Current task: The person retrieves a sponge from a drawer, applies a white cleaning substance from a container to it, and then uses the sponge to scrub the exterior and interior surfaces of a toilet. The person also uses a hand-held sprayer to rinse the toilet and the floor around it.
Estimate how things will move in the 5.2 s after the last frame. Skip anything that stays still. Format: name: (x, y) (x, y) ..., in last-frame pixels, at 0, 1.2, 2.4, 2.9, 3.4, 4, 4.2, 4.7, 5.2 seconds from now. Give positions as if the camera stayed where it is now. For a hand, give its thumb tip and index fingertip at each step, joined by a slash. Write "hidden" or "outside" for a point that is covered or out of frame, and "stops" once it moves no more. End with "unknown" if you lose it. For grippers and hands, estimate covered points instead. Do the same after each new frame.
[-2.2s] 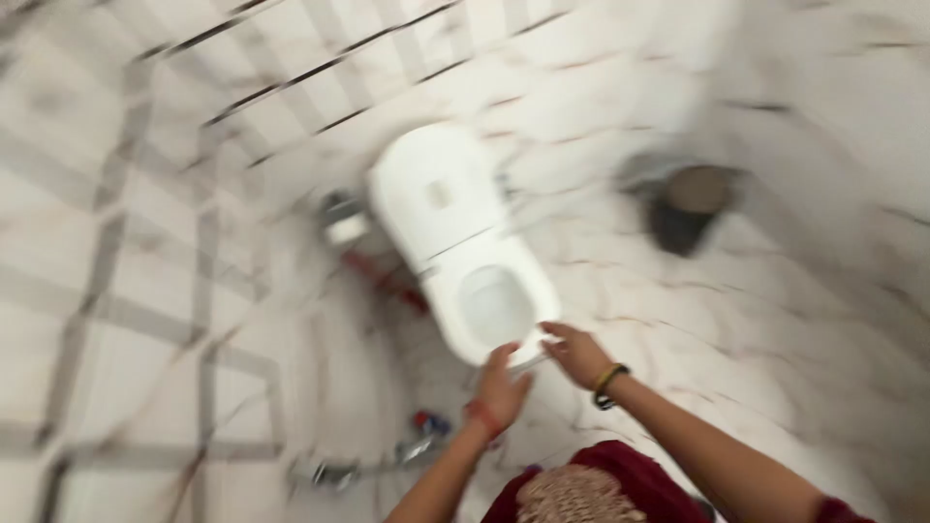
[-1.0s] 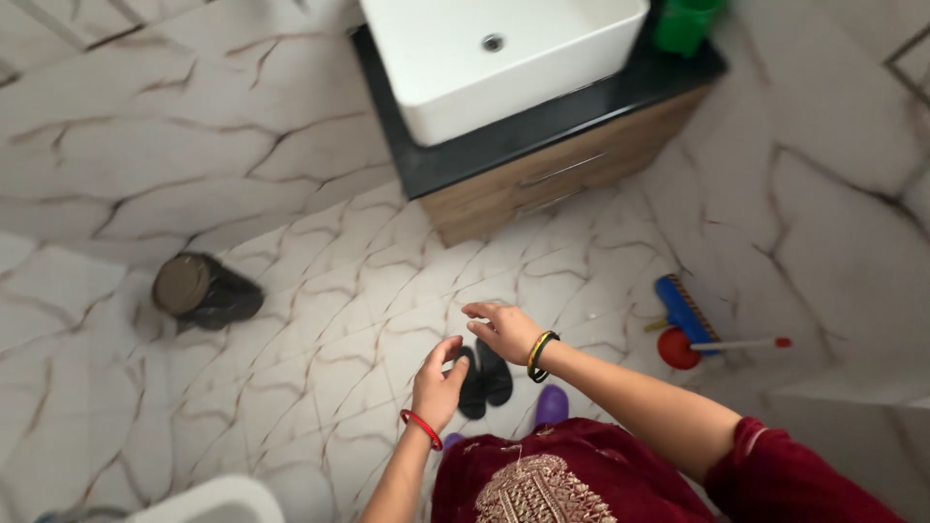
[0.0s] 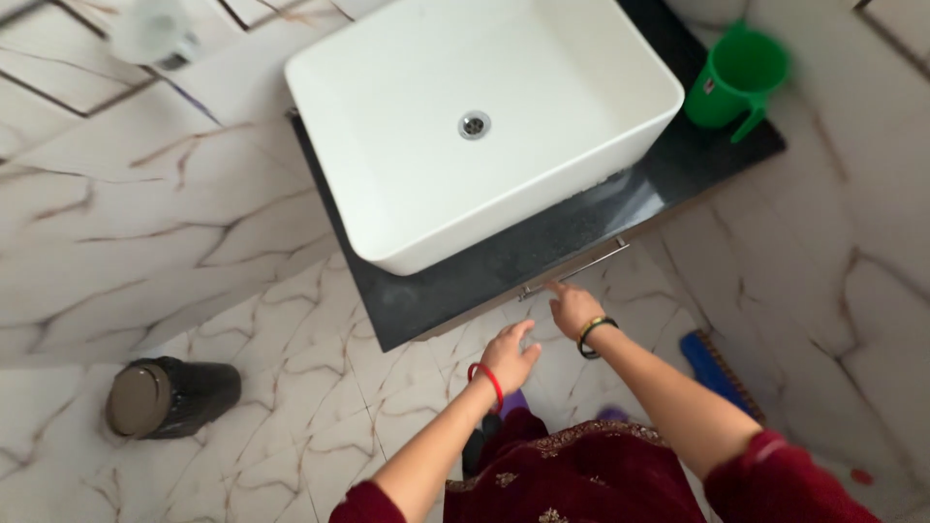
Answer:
teal scrub sponge: hidden (576, 322) (527, 355) (517, 350) (484, 329) (477, 330) hidden hidden hidden
wooden vanity drawer: (559, 272) (610, 309) (626, 306) stops
left hand: (537, 348)/(531, 323) (575, 352)/(581, 340) (526, 354)/(520, 343) (501, 335)/(526, 331) (481, 318)/(492, 321) (484, 328)/(466, 327) (474, 316)/(465, 313) (479, 314)/(472, 322) (479, 310)/(476, 315)
right hand: (553, 301)/(548, 283) (623, 399)/(610, 367) (629, 372)/(619, 357) (536, 365)/(531, 336) (513, 310)/(509, 297) (547, 348)/(539, 345) (570, 340)/(563, 338) (553, 333)/(543, 333) (515, 337)/(515, 332)

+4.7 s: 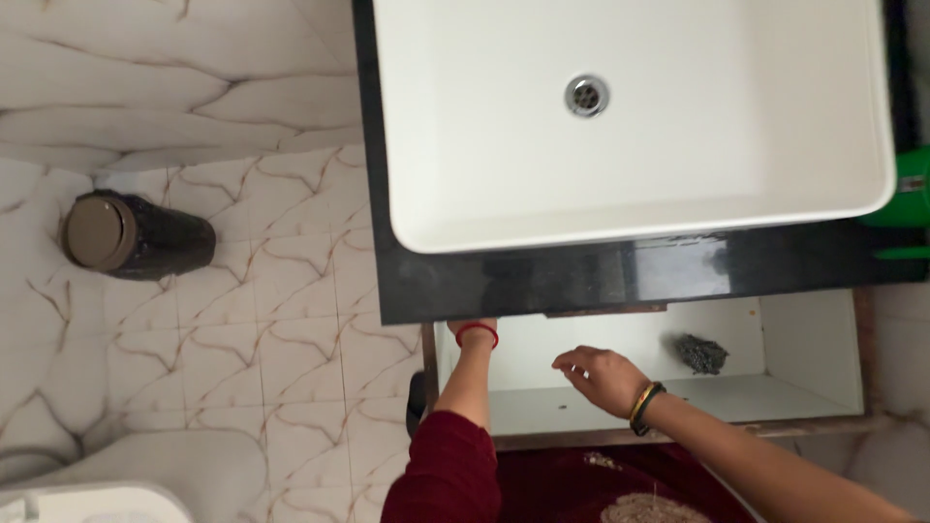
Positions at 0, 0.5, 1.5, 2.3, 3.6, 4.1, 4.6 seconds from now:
teal scrub sponge: hidden hidden (489, 309) (477, 348) (481, 358) (459, 392) (453, 305)
round blue lid: hidden hidden hidden (503, 325) (508, 348) (515, 373) (503, 295)
clear plastic container of white powder: hidden hidden hidden (500, 334) (506, 357) (513, 388) (498, 320)
left hand: (489, 294)/(478, 296) (492, 295)/(486, 296) (483, 291)/(476, 285) (486, 341)/(464, 317) (494, 353)/(475, 318) (480, 390)/(462, 339) (472, 307)/(452, 267)
right hand: (568, 371)/(556, 363) (518, 334)/(519, 326) (511, 278)/(514, 268) (518, 355)/(540, 331) (527, 354)/(537, 324) (551, 386)/(564, 336) (534, 300)/(546, 301)

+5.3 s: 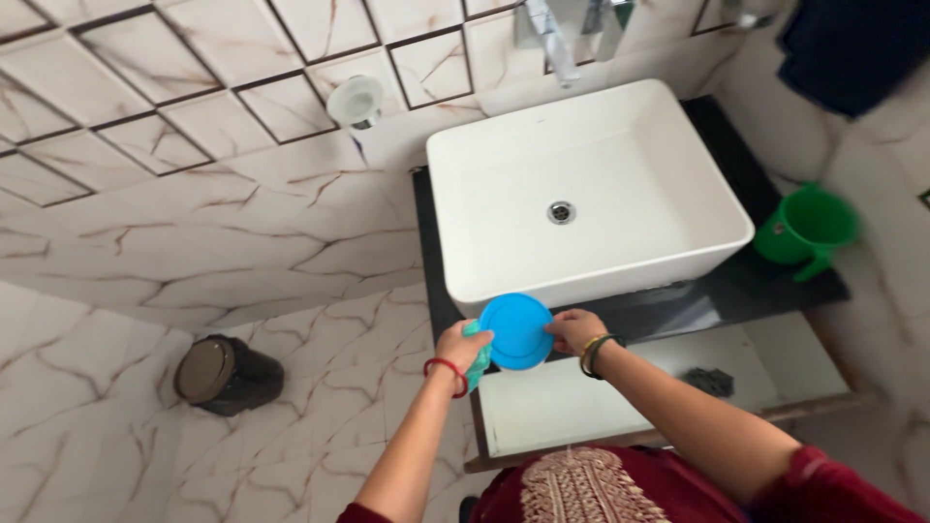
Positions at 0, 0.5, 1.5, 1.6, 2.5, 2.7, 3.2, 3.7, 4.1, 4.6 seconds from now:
teal scrub sponge: (477, 352) (480, 339) (508, 375) (502, 348) (516, 223) (501, 215) (480, 287) (540, 302) (551, 274) (517, 257)
round blue lid: (516, 331) (510, 325) (533, 335) (534, 307) (549, 221) (567, 190) (632, 233) (613, 328) stops
clear plastic container of white powder: (516, 343) (515, 336) (541, 342) (544, 316) (545, 228) (548, 207) stops
left hand: (491, 332)/(484, 324) (498, 331)/(473, 315) (526, 347)/(486, 318) (523, 327)/(480, 292) (530, 211)/(512, 202) (513, 191)/(508, 185) (452, 260)/(480, 263) (507, 277)/(535, 279) (522, 246)/(542, 252) (487, 236)/(511, 238)
right hand: (546, 325)/(551, 324) (540, 322)/(545, 321) (563, 320)/(553, 297) (574, 293)/(561, 269) (563, 192)/(570, 193) (589, 155)/(587, 159) (653, 264)/(648, 251) (642, 346)/(631, 342) (618, 322)/(606, 317) (536, 203)/(519, 203)

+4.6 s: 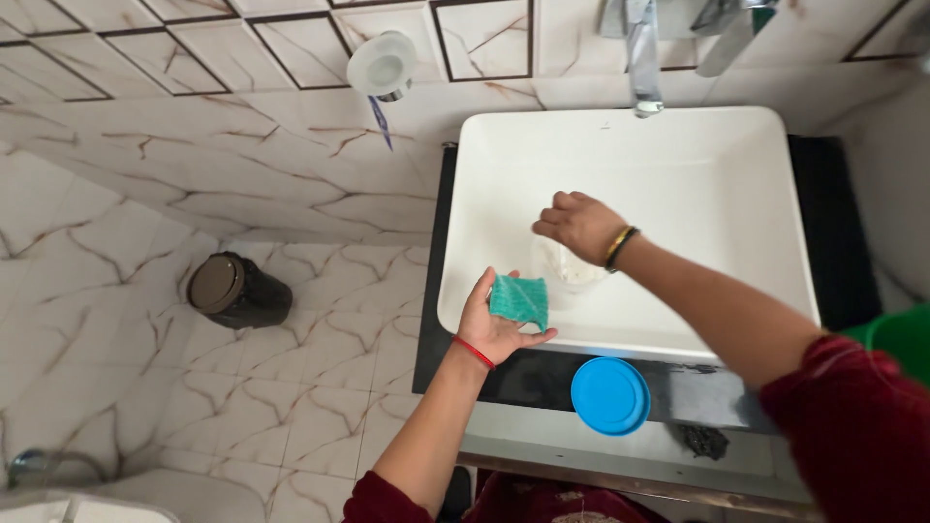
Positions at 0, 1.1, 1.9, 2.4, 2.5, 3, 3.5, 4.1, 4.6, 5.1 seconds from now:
teal scrub sponge: (519, 301) (494, 300) (528, 273) (520, 274) (520, 276) (512, 282) (522, 288) (666, 359) (675, 370) (678, 365)
clear plastic container of white powder: (568, 257) (568, 257) (568, 257) (568, 257) (568, 257) (568, 257) (604, 260) (794, 416) (745, 405) (745, 405)
small white plastic scoop: hidden (566, 259) (544, 258) (546, 255) (549, 258) (578, 257) (687, 323) (901, 452) (844, 439) hidden
left hand: (490, 270)/(520, 274) (463, 272)/(491, 272) (486, 247)/(537, 247) (476, 250)/(524, 249) (477, 252)/(526, 250) (471, 261)/(513, 258) (480, 267)/(522, 262) (632, 318)/(673, 328) (650, 330)/(683, 342) (652, 324)/(687, 338)
right hand: (562, 239)/(542, 232) (564, 262)/(570, 263) (570, 265)/(569, 258) (573, 271)/(572, 260) (578, 270)/(577, 261) (574, 281)/(589, 242) (604, 279)/(610, 280) (830, 493)/(836, 485) (802, 470)/(825, 457) (798, 425)/(798, 421)

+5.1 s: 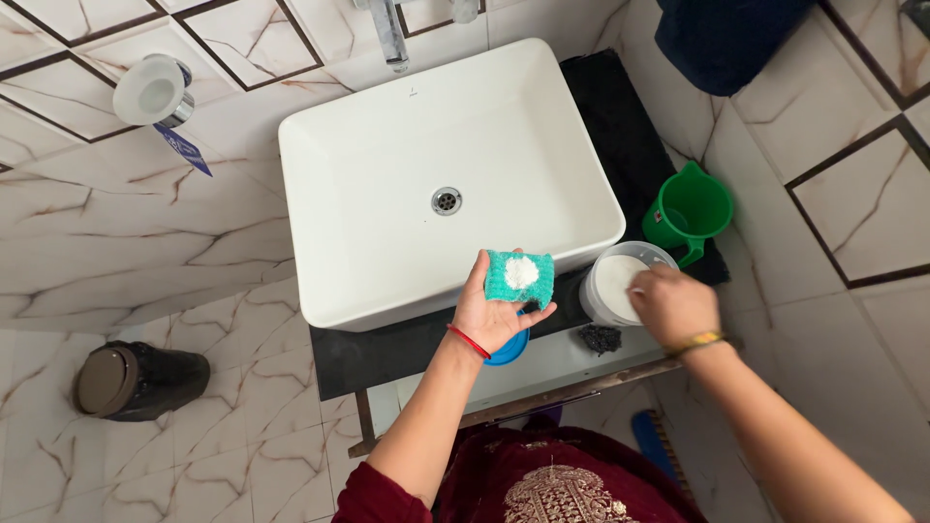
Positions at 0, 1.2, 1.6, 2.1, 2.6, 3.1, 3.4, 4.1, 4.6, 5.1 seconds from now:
teal scrub sponge: (519, 278) (478, 268) (506, 268) (472, 233) (404, 136) (419, 112) (420, 113) (433, 129) (453, 145) (422, 219)
round blue lid: (503, 343) (642, 282) (637, 280) (646, 274) stops
chrome faucet lever: (465, 9) (465, 9) (465, 9) (465, 9) outside outside outside outside stops
left hand: (482, 249)/(522, 252) (435, 244)/(479, 241) (465, 242)/(506, 243) (432, 208)/(472, 210) (365, 114)/(401, 111) (385, 85)/(421, 90) (385, 89)/(425, 91) (392, 104)/(426, 114) (456, 137)/(464, 134) (407, 191)/(420, 189)
right hand: (632, 291)/(632, 288) (678, 270)/(681, 255) (637, 286)/(640, 258) (534, 183)/(534, 159) (475, 15)/(491, 10) (473, 8)/(488, 17) (472, 11)/(488, 20) (485, 76)/(485, 85) (476, 171)/(462, 172) (447, 202)/(439, 208)

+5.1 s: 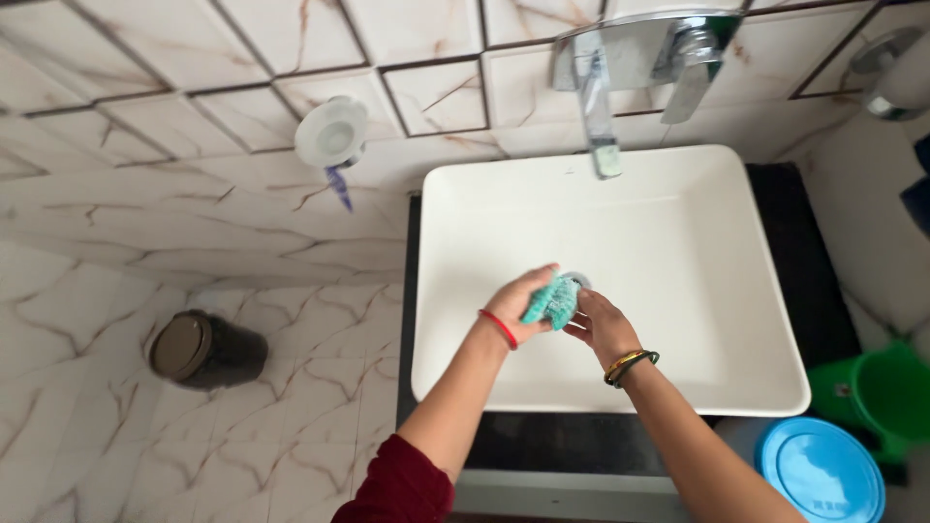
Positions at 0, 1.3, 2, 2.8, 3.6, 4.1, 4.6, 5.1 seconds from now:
teal scrub sponge: (552, 302) outside outside (142, 495) outside outside outside outside
left hand: (545, 270)/(556, 269) outside outside outside outside outside outside outside
right hand: (585, 293)/(568, 291) (347, 351)/(343, 343) (189, 355)/(192, 361) (143, 501)/(144, 488) outside outside outside outside

